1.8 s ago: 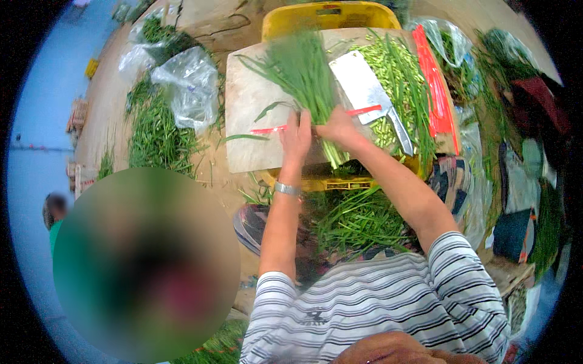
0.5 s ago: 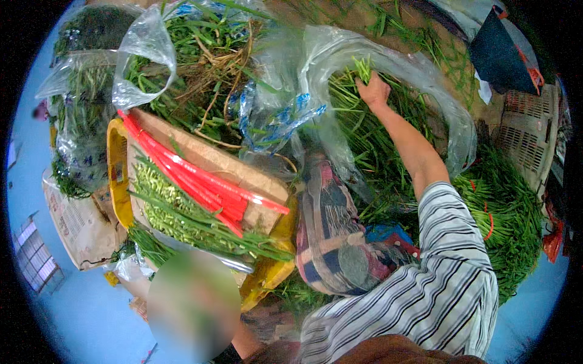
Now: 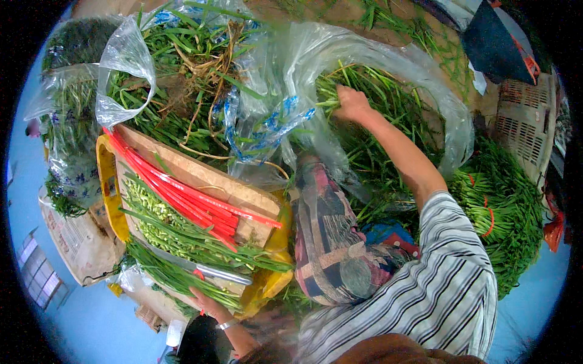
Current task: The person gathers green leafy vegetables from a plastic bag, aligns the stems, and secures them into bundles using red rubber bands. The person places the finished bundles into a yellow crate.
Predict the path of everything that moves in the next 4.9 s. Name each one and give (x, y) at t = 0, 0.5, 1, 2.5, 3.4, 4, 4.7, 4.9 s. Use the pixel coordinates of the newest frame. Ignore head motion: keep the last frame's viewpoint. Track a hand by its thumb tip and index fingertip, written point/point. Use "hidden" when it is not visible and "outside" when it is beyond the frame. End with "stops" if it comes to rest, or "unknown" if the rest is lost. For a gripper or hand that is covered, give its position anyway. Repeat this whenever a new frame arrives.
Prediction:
bunch of green chives: (357, 114) (349, 118) (351, 115) (373, 102) (363, 106) (370, 110) (389, 146) (407, 150)
left hand: (197, 289)/(190, 287) (204, 289)/(188, 286) (194, 288)/(188, 288) (307, 101)/(302, 100) (353, 104)/(349, 87) (354, 105)/(353, 88) (365, 129)/(377, 111) (352, 130)/(362, 115)
right hand: (335, 110)/(338, 88) (331, 117)/(331, 98) (333, 120)/(340, 101) (381, 115)/(386, 92) (361, 115)/(360, 87) (365, 121)/(369, 97) (376, 144)/(382, 127) (392, 145)/(400, 131)

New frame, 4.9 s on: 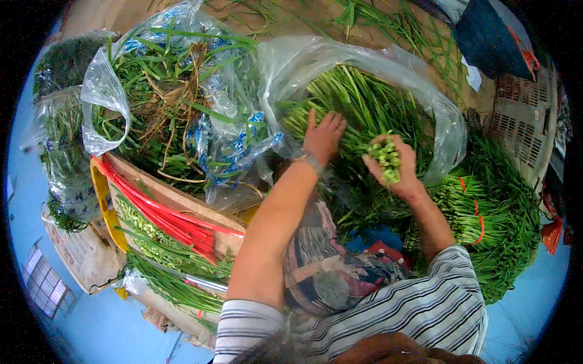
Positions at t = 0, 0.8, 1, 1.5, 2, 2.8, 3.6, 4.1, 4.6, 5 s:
bunch of green chives: (384, 164) (372, 126) (334, 138) (160, 342) (257, 362) (257, 349) (260, 353) (262, 357) (265, 351) (275, 349)
left hand: (333, 137)/(343, 121) (388, 153)/(375, 108) (352, 144)/(345, 118) unknown
right hand: (368, 158)/(376, 144) (358, 114)/(364, 80) (360, 93)/(358, 78) (350, 154)/(348, 131) (236, 331)/(191, 270) (263, 353)/(238, 331) (168, 313)/(172, 306) (249, 360)/(226, 341) (226, 347)/(221, 339) (193, 320)/(189, 309)

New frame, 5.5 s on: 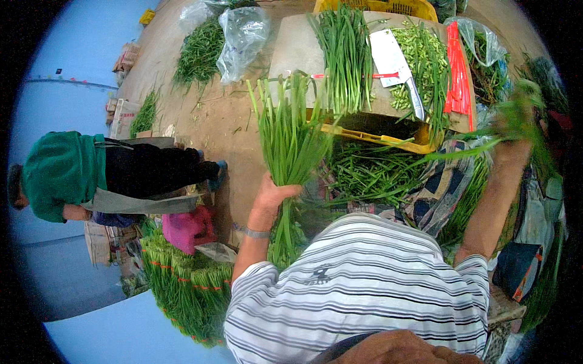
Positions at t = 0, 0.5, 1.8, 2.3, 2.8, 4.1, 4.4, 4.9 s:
bunch of green chives: (289, 164) (326, 175) (347, 180) (305, 171) (334, 184) (323, 177) (326, 170) (318, 174)
left hand: (301, 190)/(300, 165) (323, 210)/(327, 184) (340, 203)/(339, 169) (311, 198)/(310, 169) (325, 214)/(329, 189) (318, 204)/(324, 178) (320, 200)/(326, 176) (312, 205)/(318, 185)
right hand: (518, 112)/(507, 92) (390, 109)/(382, 106) (380, 143)/(376, 133) (397, 176)/(385, 147) (394, 90)/(395, 87) (349, 112)/(349, 101) (361, 101)/(361, 90) (383, 142)/(385, 117)

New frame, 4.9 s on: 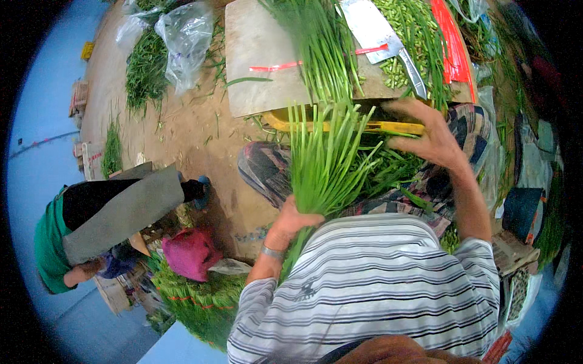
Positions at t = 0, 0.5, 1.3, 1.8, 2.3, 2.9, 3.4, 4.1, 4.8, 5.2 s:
bunch of green chives: (319, 182) (321, 187) (318, 185) (319, 185) (331, 178) (346, 174) (362, 174) (361, 169) (368, 163) (408, 169)
left hand: (322, 218)/(321, 194) (323, 224)/(322, 196) (325, 220)/(321, 194) (326, 222)/(321, 198) (340, 221)/(336, 192) (340, 155)/(334, 148) (373, 178)/(382, 160) (370, 177)/(372, 157) (369, 172)/(374, 153) (396, 215)/(405, 186)
right hand: (394, 140)/(391, 108) (391, 78)/(395, 74) (389, 97)/(388, 93) (414, 110)/(407, 114) (366, 136)/(349, 123) (345, 136)/(335, 125) (376, 105)/(361, 102) (358, 130)/(356, 117) (385, 141)/(370, 120) (424, 136)/(410, 119)

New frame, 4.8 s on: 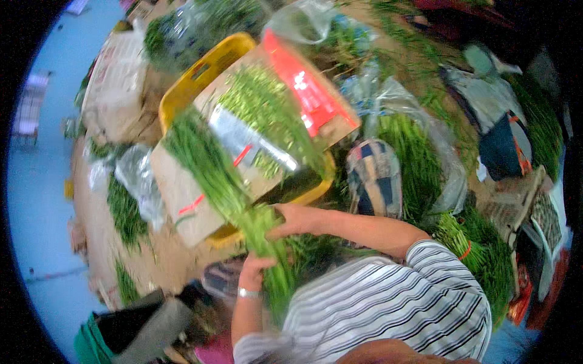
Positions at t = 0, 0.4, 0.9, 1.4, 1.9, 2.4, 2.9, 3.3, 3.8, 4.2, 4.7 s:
bunch of green chives: (271, 255) (287, 253) (302, 71) (283, 180) (226, 197) (259, 181) (265, 186) stops
left hand: (276, 261)/(283, 240) (302, 289)/(315, 256) (262, 240)/(336, 172) (229, 186)/(290, 120) (244, 194)/(227, 159) (264, 213)/(277, 201) (288, 218)/(300, 203) (309, 220)/(303, 204) (301, 221)/(298, 203) (289, 215)/(293, 202) (279, 211)/(294, 198)
right hand: (267, 237)/(261, 219) (266, 234)/(260, 221) (316, 153)/(292, 149) (320, 260)/(316, 260) (297, 252)/(291, 188) (288, 224)/(283, 217) (294, 215)/(308, 187) (293, 192)/(295, 181) (290, 214)/(290, 208) (299, 244)/(293, 237) (327, 228)/(321, 219)

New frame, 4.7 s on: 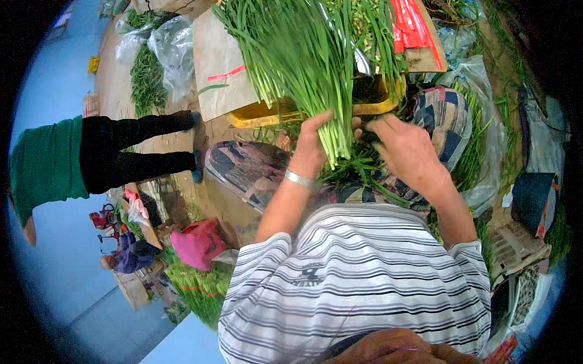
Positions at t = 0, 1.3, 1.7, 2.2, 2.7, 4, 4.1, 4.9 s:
left hand: (327, 108)/(348, 103) (340, 120)/(348, 107) (330, 122)/(347, 107) (331, 121)/(351, 106) (331, 123)/(351, 104) (327, 103)/(343, 102) (330, 104)/(344, 104) (320, 102)/(346, 99)
right hand: (375, 148)/(373, 136) (349, 112)/(352, 102) (350, 109)/(356, 102) (349, 105)/(353, 104) (348, 95)/(351, 94) (344, 112)/(344, 108) (344, 116)/(345, 109) (348, 137)/(359, 133)

